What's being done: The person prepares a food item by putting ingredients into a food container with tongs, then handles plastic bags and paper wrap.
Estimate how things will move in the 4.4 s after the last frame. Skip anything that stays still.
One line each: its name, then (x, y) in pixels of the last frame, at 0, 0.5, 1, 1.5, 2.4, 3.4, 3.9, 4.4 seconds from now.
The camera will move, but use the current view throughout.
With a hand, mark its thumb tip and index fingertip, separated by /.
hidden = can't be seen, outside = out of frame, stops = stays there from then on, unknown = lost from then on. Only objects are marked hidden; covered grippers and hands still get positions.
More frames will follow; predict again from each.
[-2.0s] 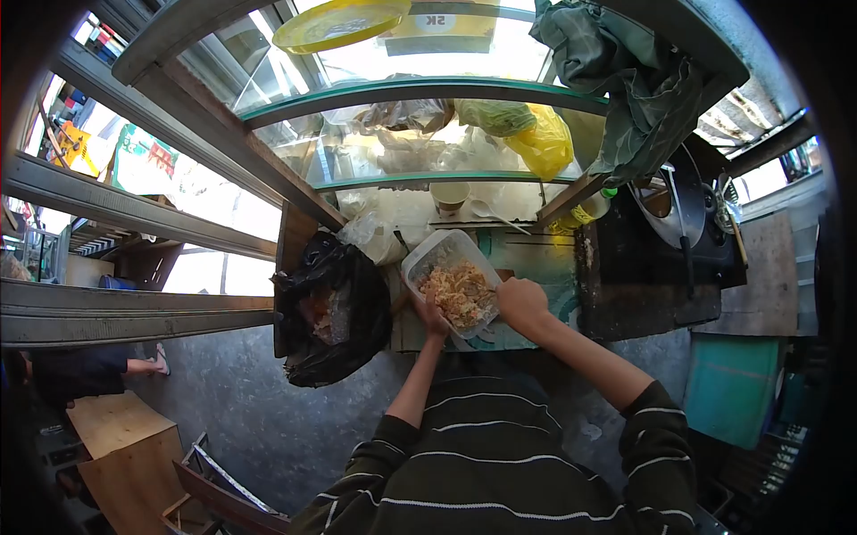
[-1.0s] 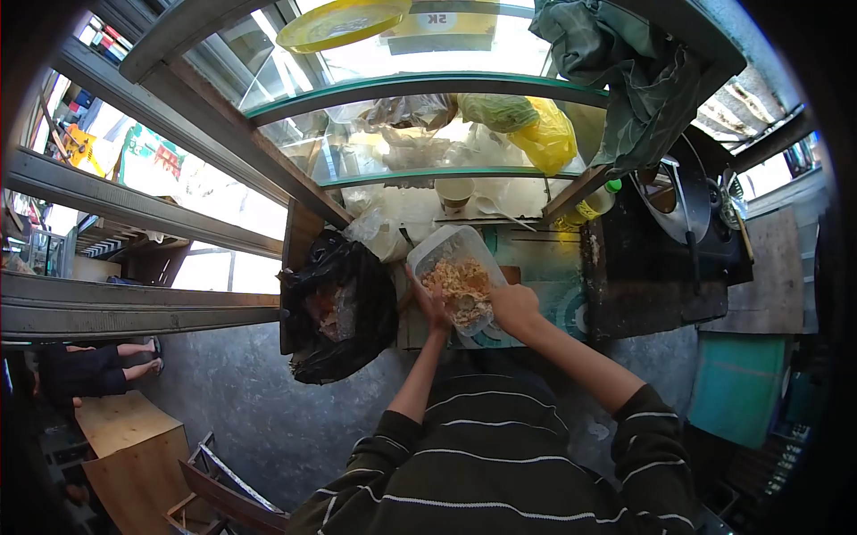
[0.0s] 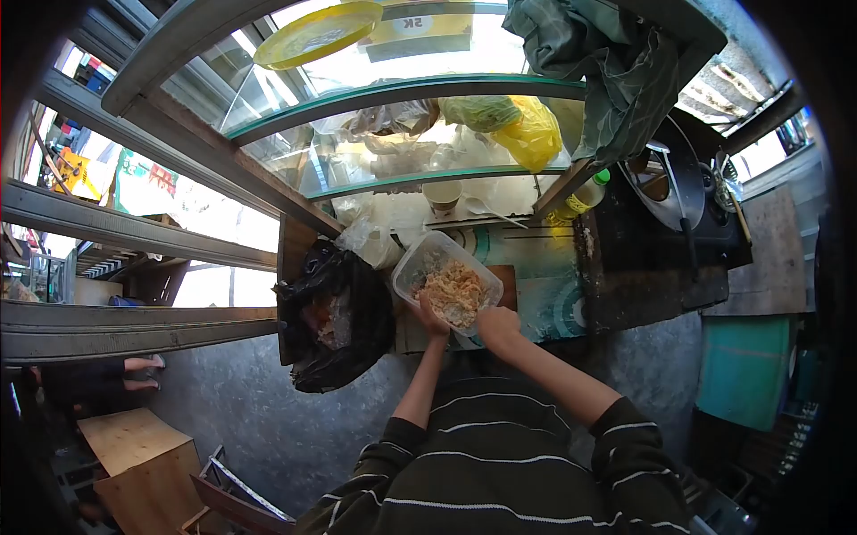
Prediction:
metal spoon: (463, 318) (468, 317) (488, 312) (479, 318) (470, 318) (459, 320) (453, 320) (467, 315)
left hand: (418, 298)/(410, 284) (424, 297)/(409, 283) (445, 283)/(407, 266) (433, 292)/(405, 274) (426, 293)/(405, 282) (437, 289)/(404, 275) (428, 294)/(403, 283) (430, 291)/(406, 276)
right hand: (484, 324)/(487, 324) (492, 320)/(493, 320) (505, 314)/(508, 314) (489, 319)/(491, 324) (488, 317)/(491, 313) (471, 338)/(474, 341) (466, 341)/(470, 341) (491, 325)/(493, 328)

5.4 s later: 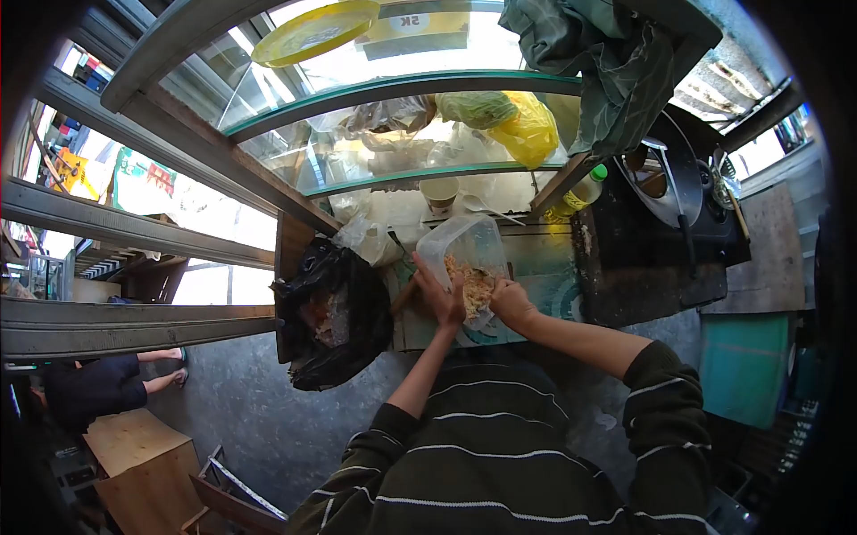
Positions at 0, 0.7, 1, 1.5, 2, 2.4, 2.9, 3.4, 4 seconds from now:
clear plastic container of shredded food mixture: (462, 267) (449, 281) (447, 277) (456, 275) (447, 284) (445, 285) (443, 282) (447, 280) (451, 284)
metal spoon: (485, 280) (481, 313) (474, 302) (473, 294) (476, 308) (484, 286) (466, 300) (461, 301) (474, 323)
left hand: (463, 273)/(413, 254) (430, 296)/(402, 276) (421, 291)/(413, 280) (446, 289)/(406, 266) (423, 294)/(405, 273) (412, 293)/(417, 280) (414, 295)/(406, 279) (426, 290)/(404, 272) (425, 289)/(406, 273)
right hand: (505, 294)/(508, 286) (494, 324)/(490, 318) (486, 312)/(479, 299) (492, 303)/(495, 301) (483, 314)/(480, 313) (497, 294)/(492, 290) (481, 310)/(483, 311) (482, 299)/(484, 301) (479, 326)/(483, 324)

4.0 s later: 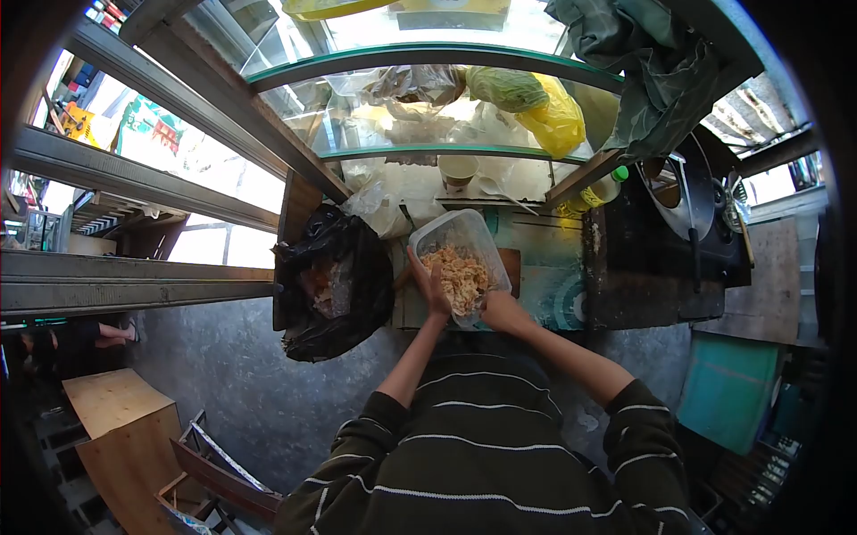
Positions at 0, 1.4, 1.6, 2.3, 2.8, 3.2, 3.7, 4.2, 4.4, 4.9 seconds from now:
metal spoon: (478, 308) hidden (457, 301) (475, 298) (476, 280) (480, 293) (508, 286) (492, 305) (486, 305) (484, 257)
left hand: (433, 267)/(413, 248) (427, 265)/(424, 251) (425, 266)/(427, 253) (433, 264)/(432, 246) (435, 259)/(431, 243) (441, 259)/(425, 239) unknown
right hand: (483, 311)/(487, 309) (468, 285)/(471, 284) (468, 315)/(470, 317) (500, 301)/(501, 301) (494, 288)/(496, 291) (498, 308)/(499, 310) (523, 299)/(525, 300) (495, 310)/(495, 310) (493, 310)/(493, 312) (505, 279)/(507, 283)

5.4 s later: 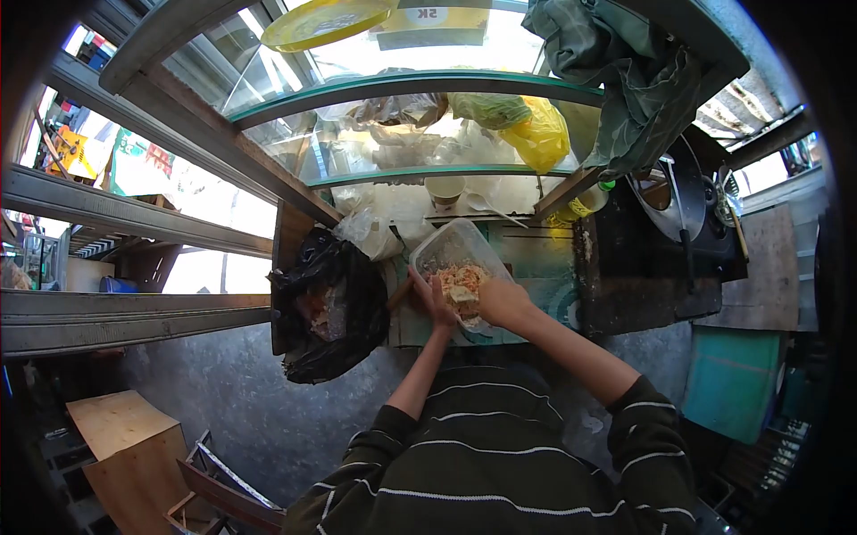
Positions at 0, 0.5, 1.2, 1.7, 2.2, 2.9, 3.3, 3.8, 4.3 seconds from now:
clear plastic container of shredded food mixture: (459, 273) (459, 270) (461, 272) (471, 275) (475, 277) (477, 278) (463, 282) (455, 285) (447, 281)
metal spoon: (463, 294) (490, 293) (471, 297) (491, 288) (491, 312) (485, 285) (481, 309) (475, 328) (467, 294)
left hand: (429, 278)/(416, 265) (428, 274)/(408, 261) (435, 278)/(410, 263) (457, 267)/(425, 246) (454, 263)/(432, 241) (456, 260)/(436, 240) (439, 272)/(428, 252) (420, 275)/(420, 261) (415, 283)/(421, 271)
right hand: (483, 306)/(486, 306) (507, 307)/(505, 306) (478, 317)/(480, 316) (506, 302)/(508, 303) (511, 328)/(510, 327) (500, 300)/(501, 300) (494, 323)/(497, 320) (482, 332)/(482, 328) (480, 307)/(482, 307)

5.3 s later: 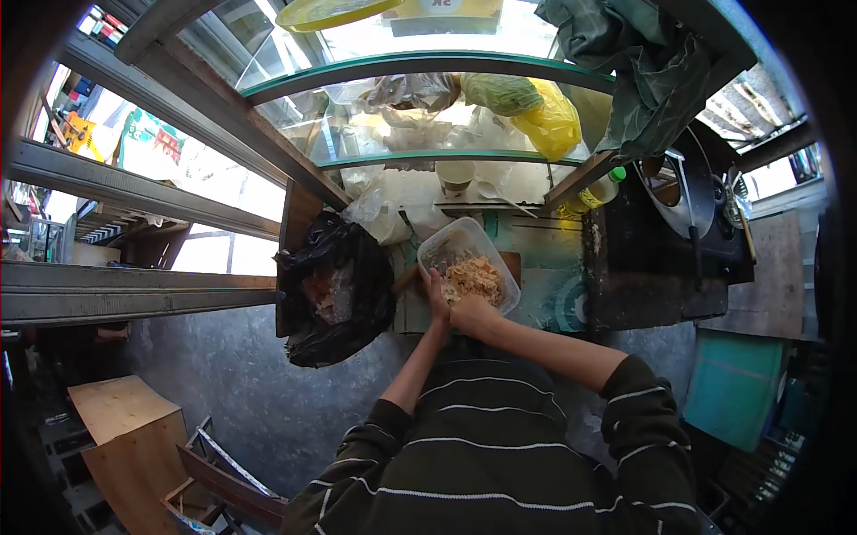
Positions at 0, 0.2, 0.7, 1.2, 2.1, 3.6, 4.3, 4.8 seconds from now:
metal spoon: (464, 310) (462, 315) (489, 298) (488, 308) (486, 328) (489, 316) (475, 300) (467, 297)
left hand: (429, 270)/(429, 257) (429, 267)/(435, 255) (432, 269)/(430, 260) (432, 265)/(430, 258) (440, 270)/(446, 259) (446, 265)/(452, 253) (435, 272)/(440, 261) (436, 270)/(437, 262)
right hand: (459, 317)/(463, 317) (470, 334)/(474, 334) (505, 307)/(506, 309) (479, 341)/(482, 340) (496, 343)/(499, 342) (501, 315)/(509, 325) (488, 323)/(489, 327) (480, 328)/(482, 329)

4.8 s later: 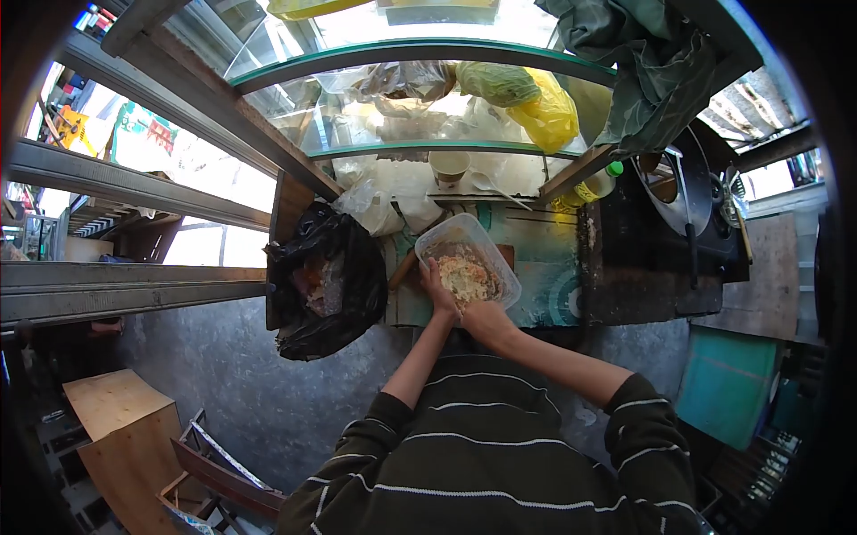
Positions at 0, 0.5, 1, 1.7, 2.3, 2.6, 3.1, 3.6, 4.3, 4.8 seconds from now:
metal spoon: (459, 290) (482, 289) (484, 293) (478, 292) (485, 289) (459, 278) (476, 280) (470, 261) (471, 293) (462, 281)
left hand: (428, 262)/(429, 254) (429, 258)/(440, 250) (432, 260)/(446, 253) (432, 258)/(444, 251) (438, 259)/(443, 248) (431, 258)/(442, 251) (432, 258)/(449, 250) (432, 256)/(448, 247) stops
right hand: (472, 321)/(474, 323) (515, 295)/(517, 295) (505, 306)/(507, 307) (493, 307)/(496, 307) (508, 296)/(510, 296) (486, 292)/(489, 294) (505, 290)/(508, 288) (489, 273)/(494, 275) (497, 302)/(502, 303) (481, 300)/(485, 303)

